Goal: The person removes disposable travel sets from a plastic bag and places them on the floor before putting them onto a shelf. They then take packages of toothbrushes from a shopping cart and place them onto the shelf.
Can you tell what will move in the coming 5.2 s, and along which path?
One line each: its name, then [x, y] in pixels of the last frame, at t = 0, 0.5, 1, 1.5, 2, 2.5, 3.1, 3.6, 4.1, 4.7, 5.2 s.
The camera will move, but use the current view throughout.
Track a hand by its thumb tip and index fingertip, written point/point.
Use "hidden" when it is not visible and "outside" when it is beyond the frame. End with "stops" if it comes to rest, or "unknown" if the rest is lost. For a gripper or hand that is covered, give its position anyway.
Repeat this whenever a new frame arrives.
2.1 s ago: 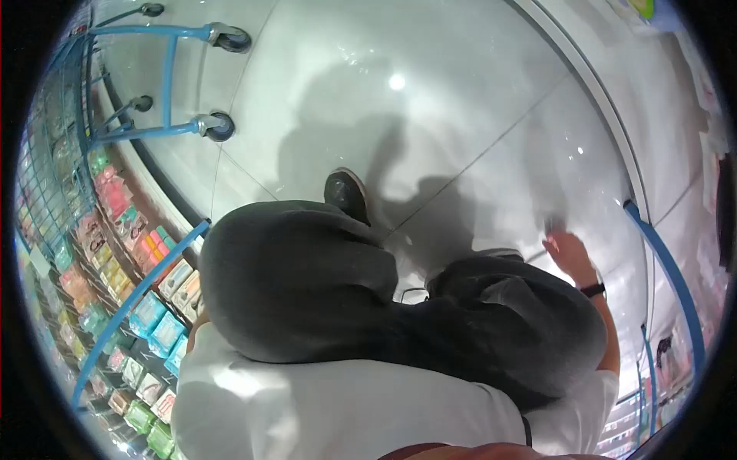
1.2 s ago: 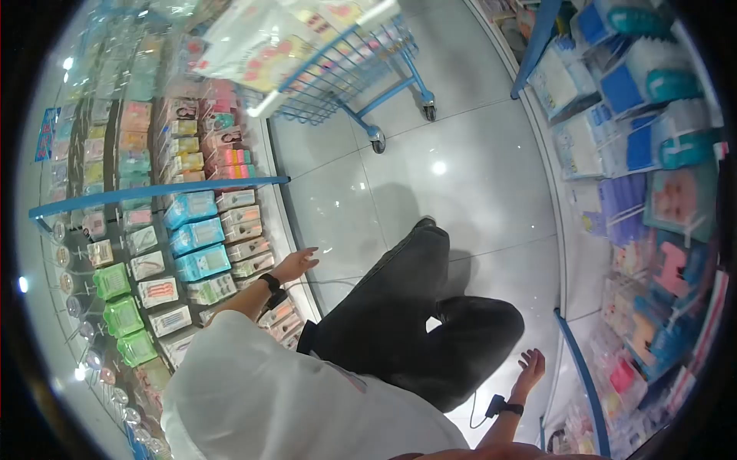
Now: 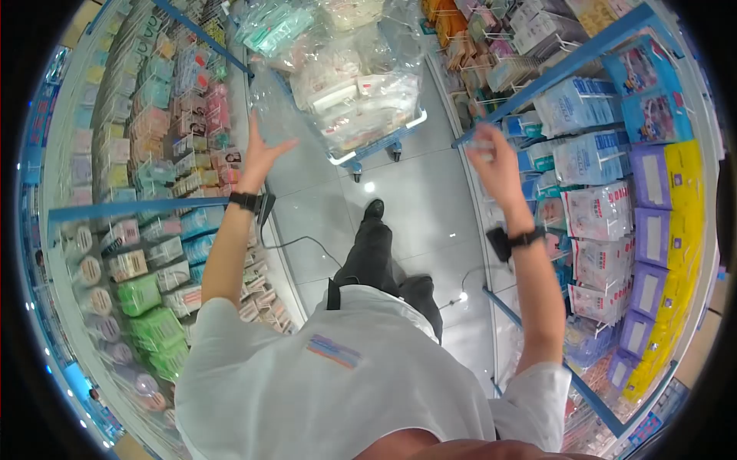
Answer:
large clear plastic bag: [351, 94] [357, 88] [436, 91] [465, 222] [423, 249] [426, 238] [419, 238] [421, 234] [422, 229] [419, 236] [423, 248]
left hand: [288, 138]/[267, 113] [268, 71]/[272, 70] [283, 40]/[271, 27] [432, 228]/[433, 216] [411, 240]/[401, 236] [405, 245]/[404, 242] [410, 249]/[409, 239] [411, 253]/[402, 241] [410, 246]/[407, 246] [406, 248]/[405, 249] [408, 252]/[408, 253]
right hand: [468, 151]/[478, 128] [436, 31]/[429, 27] [624, 72]/[612, 59] [551, 272]/[551, 256] [464, 275]/[467, 265] [451, 256]/[450, 251] [423, 240]/[425, 232] [422, 231]/[425, 223] [422, 221]/[423, 215] [423, 234]/[424, 233] [458, 272]/[457, 269]

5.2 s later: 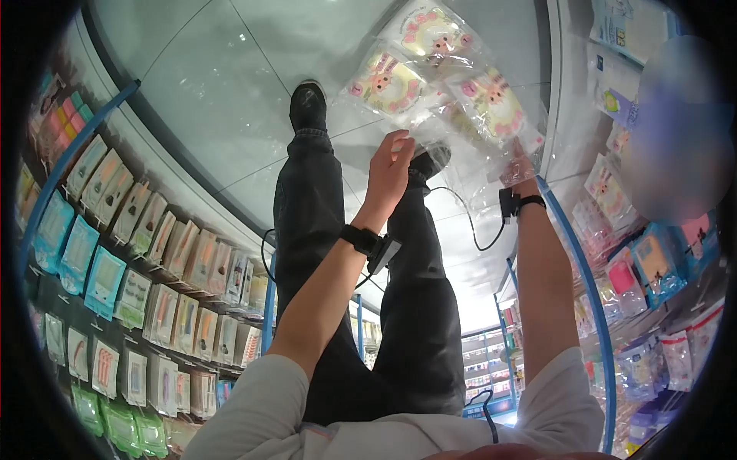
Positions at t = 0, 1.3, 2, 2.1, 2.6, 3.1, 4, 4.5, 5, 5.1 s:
large clear plastic bag: [432, 86] [432, 55] stops
disposable travel set pouch: [493, 106] [640, 212] [546, 236] [546, 236] [542, 203] [539, 203] [618, 198] [612, 188] [641, 175] [641, 175]
disposable travel set pouch: hidden hidden [502, 159] [498, 157] [471, 127] [433, 138] [478, 180] [480, 179] [484, 172] [481, 169]
left hand: [412, 141]/[410, 135] [425, 155]/[421, 143] [473, 199]/[461, 157] [471, 197]/[463, 156] [467, 181]/[466, 154] [455, 174]/[449, 151] [469, 182]/[465, 166] [471, 181]/[466, 166] [473, 176]/[468, 161] [468, 171]/[462, 156]
right hand: [504, 151]/[500, 139] [603, 217]/[593, 203] [550, 239]/[539, 232] [549, 236]/[539, 228] [577, 207]/[563, 189] [555, 213]/[549, 208] [625, 210]/[623, 200] [616, 203]/[613, 198] [598, 176]/[587, 167] [578, 187]/[566, 174]

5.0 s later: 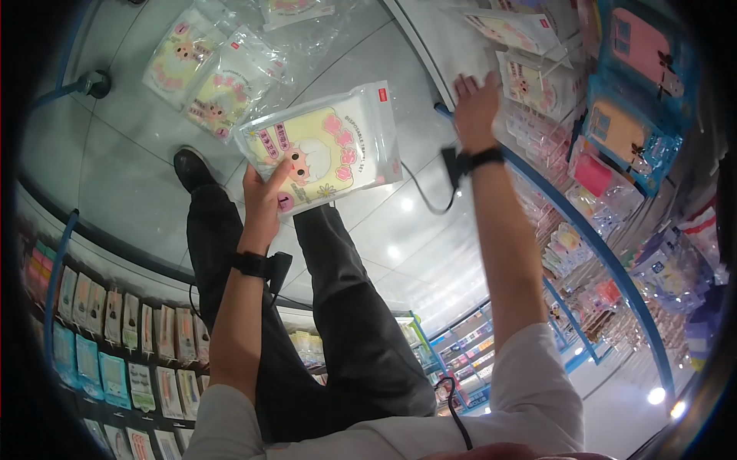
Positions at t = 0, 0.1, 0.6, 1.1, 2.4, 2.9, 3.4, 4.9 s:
disposable travel set pouch: [322, 147] [319, 145] [314, 135] [470, 90] [489, 72] [521, 31] [513, 14] [516, 20]
left hand: [287, 162]/[284, 149] [281, 160]/[278, 148] [278, 163]/[277, 143] [265, 149]/[282, 142] [262, 145]/[279, 139] [263, 143]/[281, 138] [264, 142]/[282, 135] [200, 134]/[223, 131]
right hand: [492, 73]/[479, 71] [449, 97]/[439, 91] [396, 144]/[384, 139] [528, 114]/[523, 104] [550, 92]/[544, 89] [555, 74]/[551, 79] [503, 32]/[524, 13] [258, 47]/[269, 39]

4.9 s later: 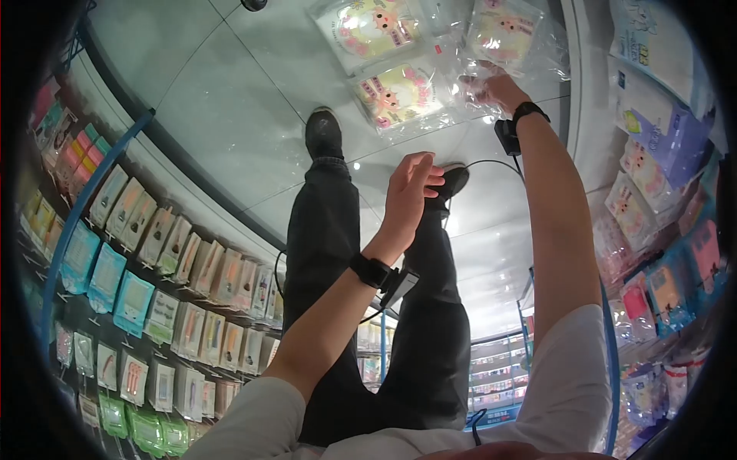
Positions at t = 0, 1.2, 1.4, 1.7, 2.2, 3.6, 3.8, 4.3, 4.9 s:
large clear plastic bag: [438, 69] [486, 97] [480, 125] [466, 143] [420, 159] [468, 157] stops
disposable travel set pouch: hidden [490, 98] [478, 117] [492, 149] [475, 238] [507, 280] [510, 273] [504, 248] [504, 249]
disposable travel set pouch: hidden hidden hidden hidden hidden [547, 258] [550, 245] [607, 219] [592, 220]
left hand: [429, 155]/[437, 155] [434, 179]/[433, 176] [434, 179]/[430, 180] [425, 183]/[429, 182] [359, 168]/[368, 159] [491, 289]/[499, 253] [494, 283]/[502, 250] [489, 262]/[490, 238] [496, 257]/[494, 235]
right hand: [469, 71]/[472, 64] [498, 140]/[510, 118] [501, 165]/[505, 152] [509, 194]/[514, 185] [509, 262]/[507, 261] [572, 270]/[564, 249] [569, 256]/[561, 247] [637, 251]/[632, 243] [632, 239]/[626, 232]

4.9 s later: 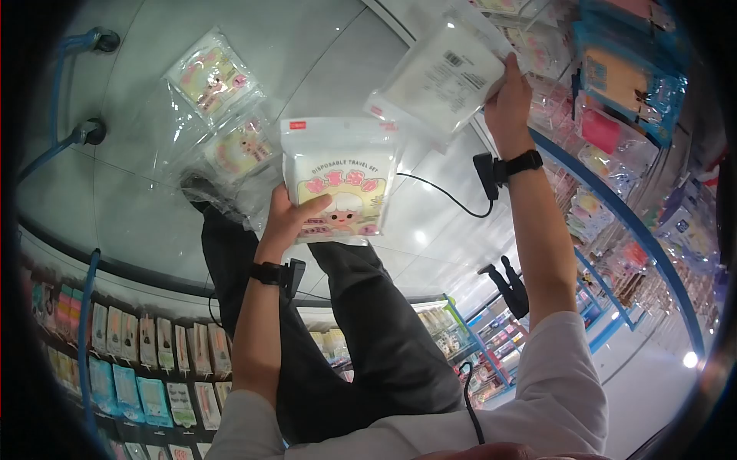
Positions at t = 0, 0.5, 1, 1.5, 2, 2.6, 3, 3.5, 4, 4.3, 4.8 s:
disposable travel set pouch: [340, 182] [314, 219] [384, 262] [337, 247] [412, 261] [391, 199] [388, 201] [372, 196] [350, 169] [346, 168] [435, 123]
disposable travel set pouch: hidden hidden hidden [443, 184] [514, 155] [501, 47] [507, 39] [497, 9] outside stops
disposable travel set pouch: [443, 78] [372, 235] hidden hidden hidden hidden hidden hidden hidden hidden [299, 182]
left hand: [326, 196]/[321, 176] [295, 218]/[306, 183] [296, 238]/[286, 206] [281, 257]/[266, 209] [340, 258]/[332, 231] [339, 207]/[323, 180] [336, 209]/[322, 181] [330, 207]/[313, 181] [325, 174]/[309, 142] [327, 176]/[308, 144] [303, 165]/[289, 145]
right hand: [515, 58]/[501, 56] [398, 190]/[385, 173] [371, 249]/[364, 226] [439, 170]/[411, 171] [500, 123]/[473, 106] [512, 58]/[507, 52] [527, 49]/[522, 41] [516, 21]/[526, 15] [429, 74]/[417, 66] [386, 90]/[389, 65] [487, 84]/[483, 79]

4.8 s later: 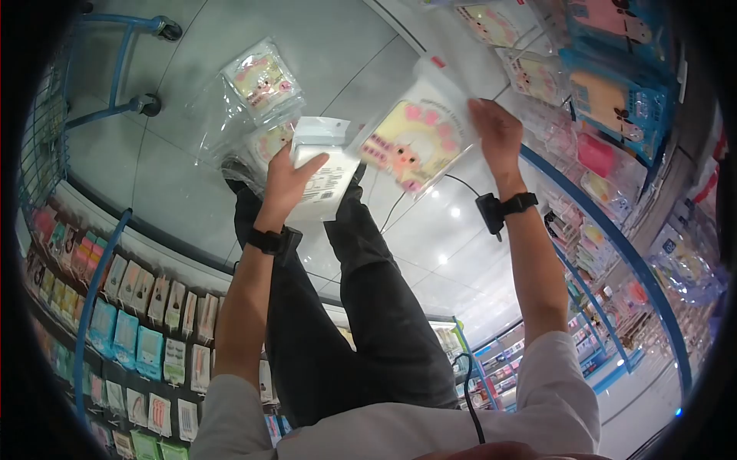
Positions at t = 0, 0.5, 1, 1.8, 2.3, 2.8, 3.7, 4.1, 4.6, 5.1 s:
disposable travel set pouch: [417, 132] [480, 58] [493, 28] [491, 33] [491, 33] hidden hidden hidden hidden hidden
disposable travel set pouch: [320, 170] [328, 178] [329, 186] [351, 192] [404, 152] [457, 132] [528, 107] [527, 97] [526, 79] [527, 65]
left hand: [324, 157]/[317, 141] [324, 167]/[320, 153] [335, 178]/[321, 163] [343, 189]/[345, 180] [346, 186]/[336, 158] [329, 195]/[323, 182] [338, 204]/[330, 195] unknown
right hand: [476, 106]/[475, 103] [513, 69]/[515, 63] [525, 41]/[536, 44] [377, 170]/[383, 161] [409, 177]/[405, 169] [519, 135]/[543, 157] [543, 124]/[538, 126] [546, 119]/[544, 128] [556, 105]/[546, 111] [530, 74]/[539, 71]

